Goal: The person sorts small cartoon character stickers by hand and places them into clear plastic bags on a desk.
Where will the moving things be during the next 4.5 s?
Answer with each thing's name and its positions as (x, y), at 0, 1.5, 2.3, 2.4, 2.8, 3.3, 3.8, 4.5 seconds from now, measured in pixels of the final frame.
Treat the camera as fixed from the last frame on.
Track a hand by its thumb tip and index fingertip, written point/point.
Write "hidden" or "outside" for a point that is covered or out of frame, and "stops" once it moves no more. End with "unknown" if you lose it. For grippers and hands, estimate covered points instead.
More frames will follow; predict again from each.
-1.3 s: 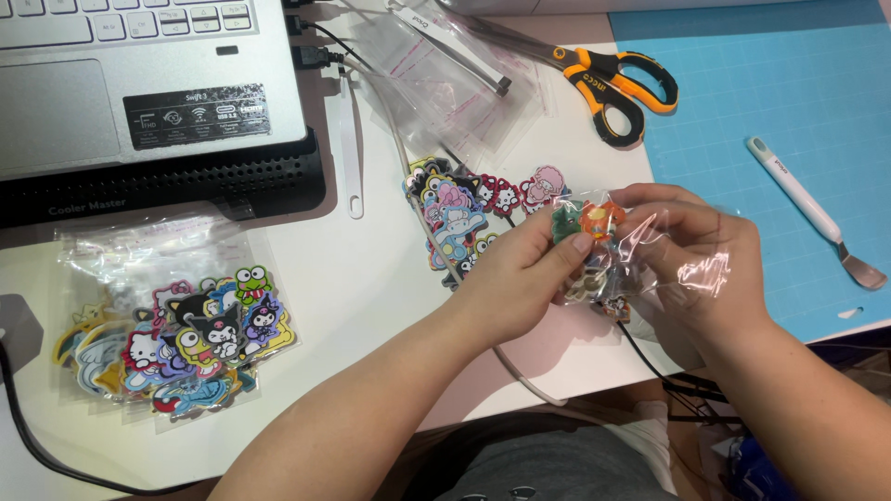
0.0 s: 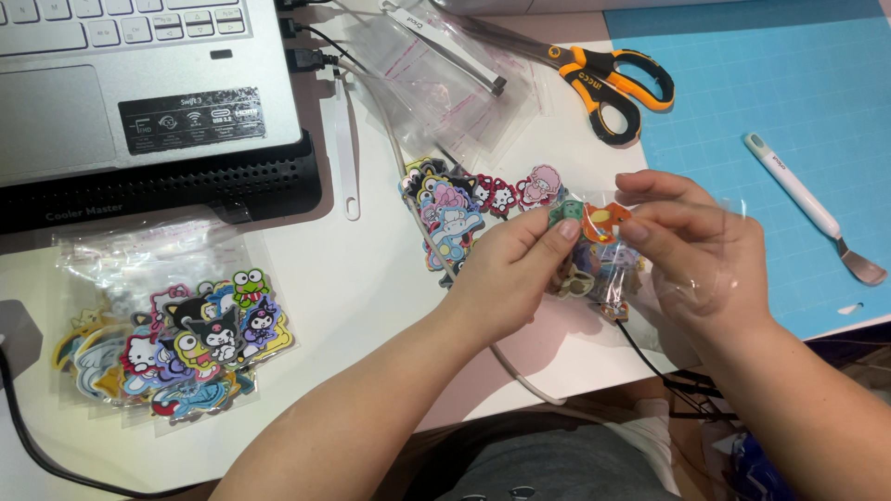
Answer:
clear plastic bag with orange and green character stickers: (633, 250) (615, 240) (574, 182) (582, 186) (592, 207) (595, 212) (601, 204) (583, 177)
small blue character sticker: hidden hidden hidden hidden (677, 209) (639, 220) (660, 215) (588, 194)
left hand: (571, 222)/(570, 259) (571, 224)/(579, 208) (530, 206)/(542, 189) (536, 209)/(547, 187) (545, 216)/(563, 199) (544, 215)/(569, 193) (539, 211)/(564, 192) (545, 206)/(542, 174)
right hand: (623, 229)/(623, 219) (650, 248)/(624, 219) (609, 249)/(609, 230) (631, 233)/(635, 223) (683, 201)/(691, 183) (647, 224)/(655, 212) (685, 220)/(687, 205) (610, 202)/(631, 144)

